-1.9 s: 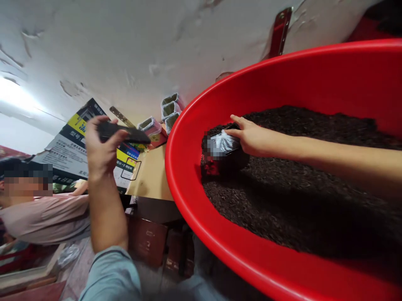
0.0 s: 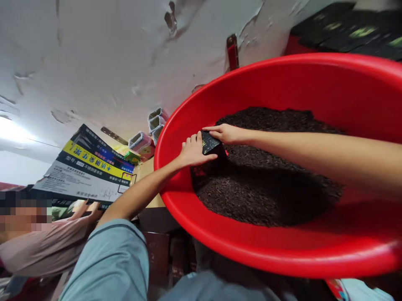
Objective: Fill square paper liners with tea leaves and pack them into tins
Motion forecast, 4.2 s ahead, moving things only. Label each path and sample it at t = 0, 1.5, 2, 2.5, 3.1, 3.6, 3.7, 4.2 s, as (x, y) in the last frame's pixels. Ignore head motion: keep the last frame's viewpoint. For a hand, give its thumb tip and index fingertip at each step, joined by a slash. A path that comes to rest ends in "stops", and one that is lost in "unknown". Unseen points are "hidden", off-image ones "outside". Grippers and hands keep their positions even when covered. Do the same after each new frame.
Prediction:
black tin lid: (210, 144) (106, 150) hidden hidden outside hidden hidden hidden
red tea tin with gold label: (212, 161) (151, 126) hidden hidden outside hidden hidden hidden
right hand: (209, 133)/(202, 130) (211, 72)/(194, 33) unknown

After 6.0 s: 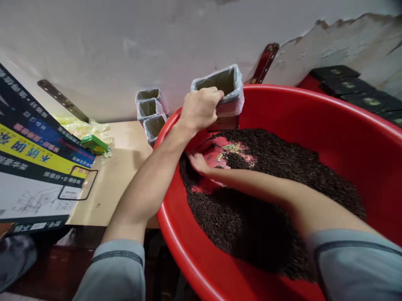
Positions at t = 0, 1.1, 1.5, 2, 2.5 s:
open red tin with white liner: (220, 99) (234, 91) (242, 90) (230, 109) hidden
left hand: (211, 107)/(221, 102) (213, 104)/(232, 93) (216, 105)/(232, 94) (228, 122)/(236, 113) unknown
right hand: (179, 163)/(179, 172) (179, 172)/(184, 182) (214, 177)/(215, 185) (215, 183)/(209, 186) (235, 213)/(218, 188)

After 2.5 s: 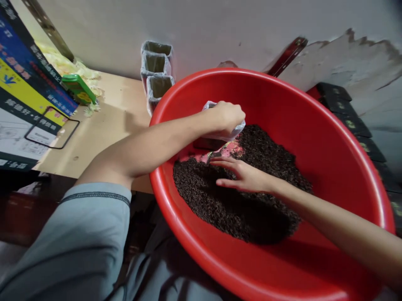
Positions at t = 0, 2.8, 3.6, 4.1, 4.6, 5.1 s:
handful of dark tea leaves: hidden (202, 198) (213, 183) (215, 130) (206, 129) hidden
right hand: (218, 185)/(207, 164) (207, 205)/(189, 192) (219, 194)/(195, 184) (207, 138)/(197, 129) (204, 132)/(197, 130) (202, 135)/(201, 131)

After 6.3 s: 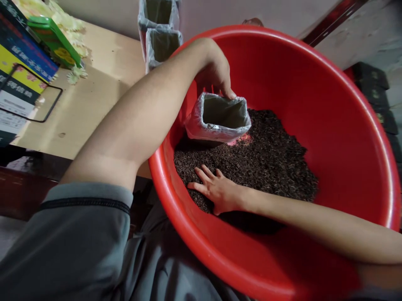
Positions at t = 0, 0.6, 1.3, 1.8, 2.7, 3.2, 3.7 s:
open red tin with white liner: (219, 120) (218, 119) (219, 119) (219, 118) (218, 119) (214, 121) (210, 124)
handful of dark tea leaves: hidden hidden hidden hidden (203, 183) (210, 175) (221, 110)
right hand: (217, 215)/(186, 185) (217, 204)/(190, 183) (211, 196)/(193, 181) (209, 190)/(192, 179) (208, 189)/(193, 171) (218, 185)/(196, 158) (224, 131)/(205, 103)

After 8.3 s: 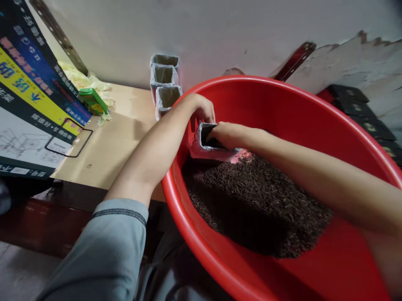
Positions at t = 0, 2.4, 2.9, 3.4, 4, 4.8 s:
open red tin with white liner: (212, 145) (222, 144) (220, 145) (217, 144) (213, 143) (213, 143)
handful of dark tea leaves: hidden hidden (202, 195) (206, 193) (237, 143) (221, 115)
left hand: (212, 129)/(213, 128) (215, 153)/(216, 152) (217, 153)/(214, 151) unknown
right hand: (213, 141)/(209, 145) (206, 175)/(214, 165) (205, 216)/(195, 185) (207, 207)/(198, 190) (229, 162)/(222, 144) (216, 129)/(209, 120)

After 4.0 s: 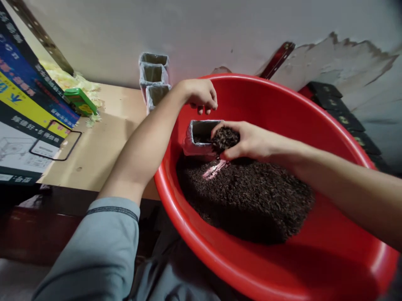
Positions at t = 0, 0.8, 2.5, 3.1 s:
open red tin with white liner: (203, 139) (203, 139) (212, 140) (208, 131)
handful of dark tea leaves: (225, 139) (210, 112) hidden hidden
left hand: (213, 113)/(215, 113) (200, 111)/(203, 112) (210, 136)/(211, 131) (208, 115)/(214, 113)
right hand: (219, 157)/(211, 140) (205, 126)/(199, 118) (216, 175)/(215, 162) (208, 164)/(218, 147)

